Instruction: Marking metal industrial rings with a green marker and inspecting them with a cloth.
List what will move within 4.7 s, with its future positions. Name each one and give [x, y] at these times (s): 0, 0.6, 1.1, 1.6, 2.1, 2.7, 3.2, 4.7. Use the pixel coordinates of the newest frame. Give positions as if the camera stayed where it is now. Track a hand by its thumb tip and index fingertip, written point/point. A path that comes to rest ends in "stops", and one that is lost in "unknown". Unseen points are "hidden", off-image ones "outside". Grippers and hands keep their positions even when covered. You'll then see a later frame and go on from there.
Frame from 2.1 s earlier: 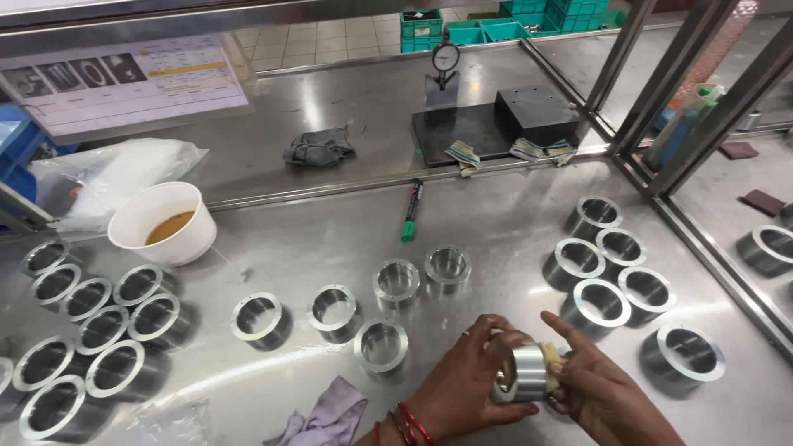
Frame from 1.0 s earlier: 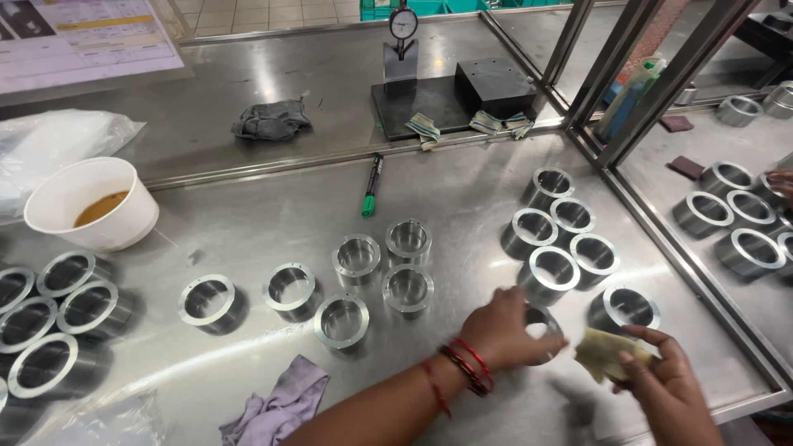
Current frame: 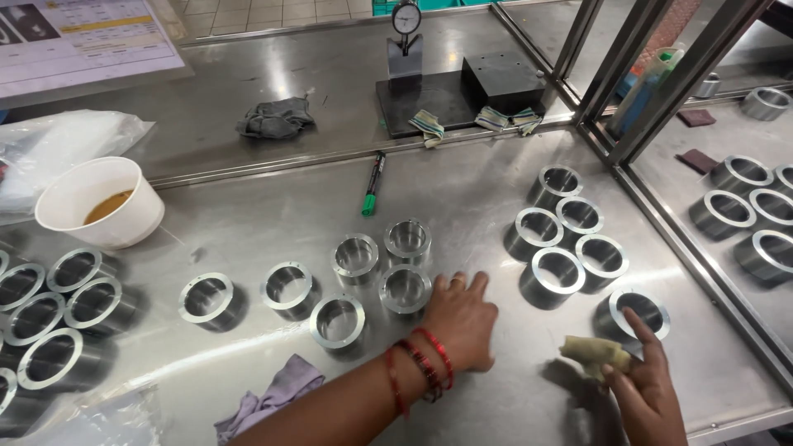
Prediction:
yellow wiping cloth: [595, 354] [610, 339] [596, 347] [609, 361] [600, 325] [586, 347] [646, 373] [583, 351]
steel ring: [554, 276] [555, 315] [565, 340] [465, 236] [453, 227] stops
steel ring: [534, 232] [534, 232] [534, 232] [534, 232] [547, 299] [558, 340] [450, 267] [463, 268]
steel ring: [634, 317] [634, 317] [634, 317] [634, 317] [634, 317] [634, 317] [634, 317] [558, 333]
left hand: [480, 354]/[484, 316] [572, 321]/[532, 289] [575, 375]/[561, 307] [497, 270]/[508, 225] [569, 300]/[530, 275] [564, 369]/[560, 318] [503, 304]/[512, 274] [578, 364]/[559, 308]
right hand: [604, 370]/[620, 315] [619, 357]/[630, 322] [597, 345]/[583, 302] [624, 371]/[630, 327] [607, 342]/[615, 308] [590, 351]/[580, 306] [673, 367]/[657, 337] [605, 343]/[595, 313]

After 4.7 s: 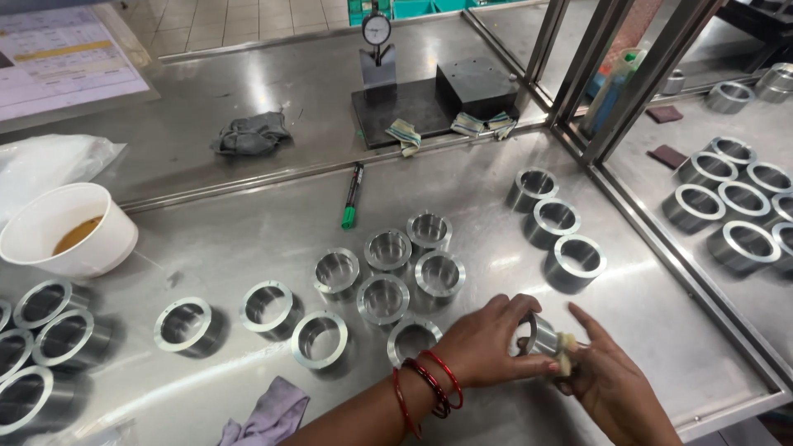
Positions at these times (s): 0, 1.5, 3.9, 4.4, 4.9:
yellow wiping cloth: [565, 353] [607, 348] [336, 233] [272, 228] [375, 206]
steel ring: [383, 301] [383, 301] [276, 319] [194, 322] [220, 299]
steel ring: [415, 343] [415, 343] [304, 362] [225, 362] [240, 342]
steel ring: [429, 234] [429, 234] [300, 279] [228, 276] [246, 257]
steel ring: [439, 276] [439, 276] [336, 321] [257, 317] [270, 294]
steel ring: [535, 339] [471, 324] [355, 370] [280, 362] [293, 340]
steel ring: [576, 261] [574, 352] [276, 401] [208, 413] [206, 393]
steel ring: [185, 326] [185, 326] [185, 326] [133, 372] [128, 356]
steel ring: [268, 308] [268, 308] [192, 348] [140, 330] [168, 306]
steel ring: [320, 341] [320, 341] [234, 361] [152, 373] [183, 346]
steel ring: [336, 273] [336, 273] [237, 306] [174, 289] [199, 263]
steel ring: [388, 251] [388, 251] [260, 267] [203, 249] [230, 228]
left hand: [556, 371]/[537, 313] [579, 388]/[572, 318] [377, 411]/[389, 397] [315, 417]/[321, 394] [308, 412]/[326, 405]
right hand: [585, 344]/[575, 314] [613, 352]/[593, 306] [343, 237]/[333, 211] [279, 229]/[272, 205] [388, 210]/[384, 175]

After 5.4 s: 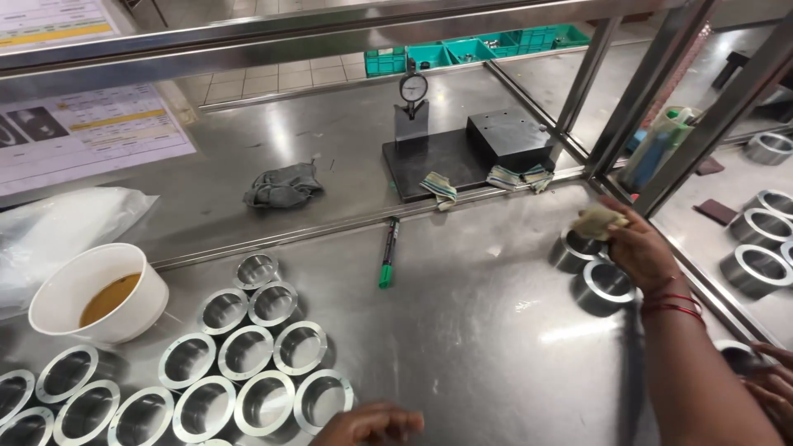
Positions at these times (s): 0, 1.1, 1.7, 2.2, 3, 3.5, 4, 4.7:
yellow wiping cloth: [597, 223] [501, 392] [530, 400] [609, 365] [528, 405] hidden hidden hidden
steel ring: [605, 286] [477, 388] [472, 389] [406, 319] stops
steel ring: [579, 249] [507, 339] [507, 339] [524, 340] [492, 400] [403, 434] stops
batch of steel rings: [52, 403] [52, 403] [52, 403] [52, 403] [52, 403] [52, 403] [81, 410] [46, 424]
right hand: [615, 225]/[607, 197] [499, 398]/[488, 329] [538, 405]/[520, 351] [614, 376]/[597, 341] [538, 385]/[509, 340] unknown

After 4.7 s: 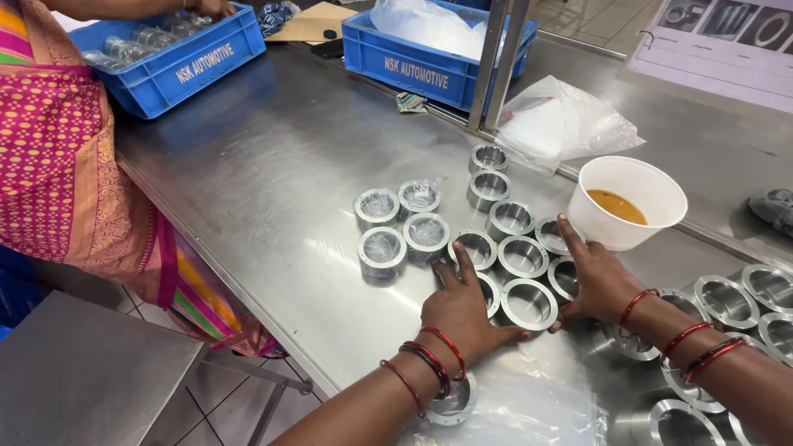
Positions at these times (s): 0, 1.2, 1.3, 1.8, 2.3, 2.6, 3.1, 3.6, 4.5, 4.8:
steel ring: [743, 364] [743, 364] [743, 364] [743, 364] [743, 364] [762, 373] [757, 376] [722, 386] [611, 355] [547, 315]
steel ring: [788, 344] [788, 344] [788, 344] [788, 344] [781, 345] outside outside [775, 348] [661, 327] [586, 282]
steel ring: [673, 436] [673, 436] [673, 436] [673, 436] outside [681, 437] [614, 336] [573, 289] [529, 269] [494, 246]
steel ring: [622, 332] [622, 332] [622, 332] [622, 332] [622, 332] [629, 338] [601, 284] [597, 251] [571, 193] [571, 193]
steel ring: [673, 317] [673, 317] [673, 317] [673, 317] [673, 317] [673, 320] [656, 315] [613, 294] [566, 255] [528, 224]
steel ring: [685, 375] [685, 375] [685, 375] [685, 375] [685, 375] [693, 380] [686, 377] [650, 364] [558, 321] [498, 291]
steel ring: [719, 302] [719, 302] [719, 302] [719, 302] [719, 302] [730, 309] [718, 312] [675, 321] [593, 296] [530, 263]
steel ring: [765, 290] [765, 290] [765, 290] [765, 290] [764, 292] outside outside [728, 292] [647, 278] [578, 240]
batch of steel rings: [518, 254] [399, 172] [392, 163] [398, 174] stops
left hand: [526, 342]/[446, 243] [404, 229]/[328, 186] [393, 226]/[320, 186] [500, 331]/[480, 248] outside/[644, 355] outside/[620, 339] [615, 375]/[567, 264] outside/[609, 319] [601, 389]/[509, 273] [528, 339]/[460, 256]
right hand: [554, 325]/[561, 212] [420, 215]/[447, 134] [420, 210]/[445, 141] outside outside/[778, 262] outside/[773, 256] outside/[760, 256] [747, 388]/[709, 257] [623, 362]/[627, 251] [559, 316]/[567, 223]

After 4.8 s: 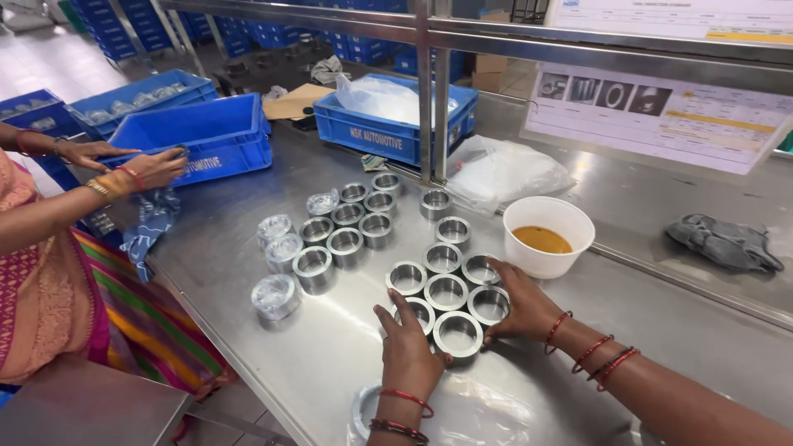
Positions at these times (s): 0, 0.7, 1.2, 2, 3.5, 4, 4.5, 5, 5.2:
steel ring: [457, 336] [393, 301] [404, 296] [404, 296] hidden hidden hidden hidden hidden
steel ring: [651, 443] [651, 443] [651, 443] [583, 398] hidden hidden hidden hidden hidden
steel ring: [488, 305] [426, 271] [440, 278] [440, 278] hidden hidden hidden hidden hidden
steel ring: [708, 425] [708, 425] [708, 425] [634, 370] hidden hidden hidden hidden hidden
steel ring: outside outside outside [648, 429] hidden hidden hidden hidden hidden
steel ring: [406, 279] [355, 260] [366, 268] [366, 268] hidden hidden hidden hidden hidden
steel ring: outside outside outside [693, 408] hidden hidden hidden hidden hidden
steel ring: [442, 259] [403, 236] [420, 235] [420, 235] hidden hidden hidden hidden hidden
steel ring: [415, 317] [346, 295] [362, 304] [362, 304] hidden hidden hidden hidden hidden
steel ring: [446, 292] [390, 264] [402, 259] [402, 259] hidden hidden hidden hidden hidden
steel ring: [482, 269] [441, 243] [454, 247] [454, 247] hidden hidden hidden hidden hidden
left hand: [450, 361]/[387, 290] [397, 326]/[364, 252] [507, 416]/[492, 343] outside/[614, 401] [574, 393]/[567, 319] outside outside outside outside/[683, 398]
right hand: [484, 340]/[486, 256] [417, 298]/[437, 238] outside outside/[654, 347] outside outside outside outside outside

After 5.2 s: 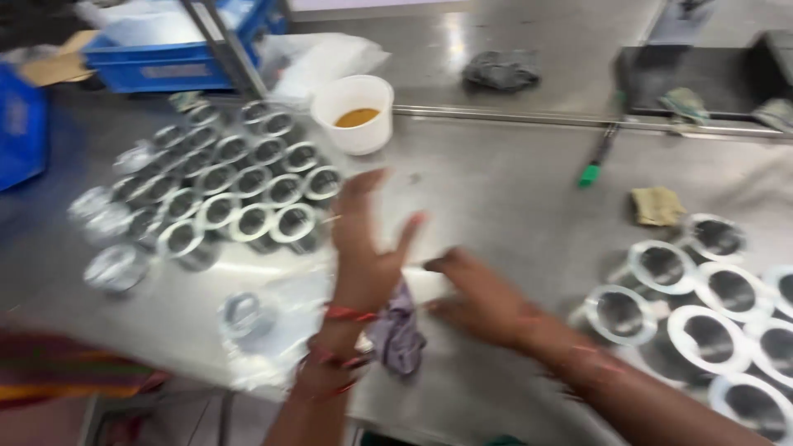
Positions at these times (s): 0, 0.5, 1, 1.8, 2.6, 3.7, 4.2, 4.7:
purple cloth: [396, 328] outside [748, 312] [783, 289] [717, 277] [437, 319] stops
green marker: [600, 154] [600, 154] [600, 154] [600, 154] [600, 154] [600, 291] [779, 246] [767, 256]
green marker cap: [590, 175] [590, 175] [590, 175] [590, 175] [590, 175] [555, 312] [538, 351] [520, 356]
left hand: [421, 219]/[387, 176] [337, 259]/[309, 225] [465, 262]/[458, 215] [514, 312]/[518, 272] [526, 329]/[537, 290] [577, 306]/[557, 295] [575, 352]/[557, 363] [552, 358]/[534, 368]
right hand: [429, 316]/[423, 268] outside outside outside [700, 297]/[686, 268] [589, 285]/[580, 285] [745, 248]/[753, 246] [734, 257]/[741, 255]

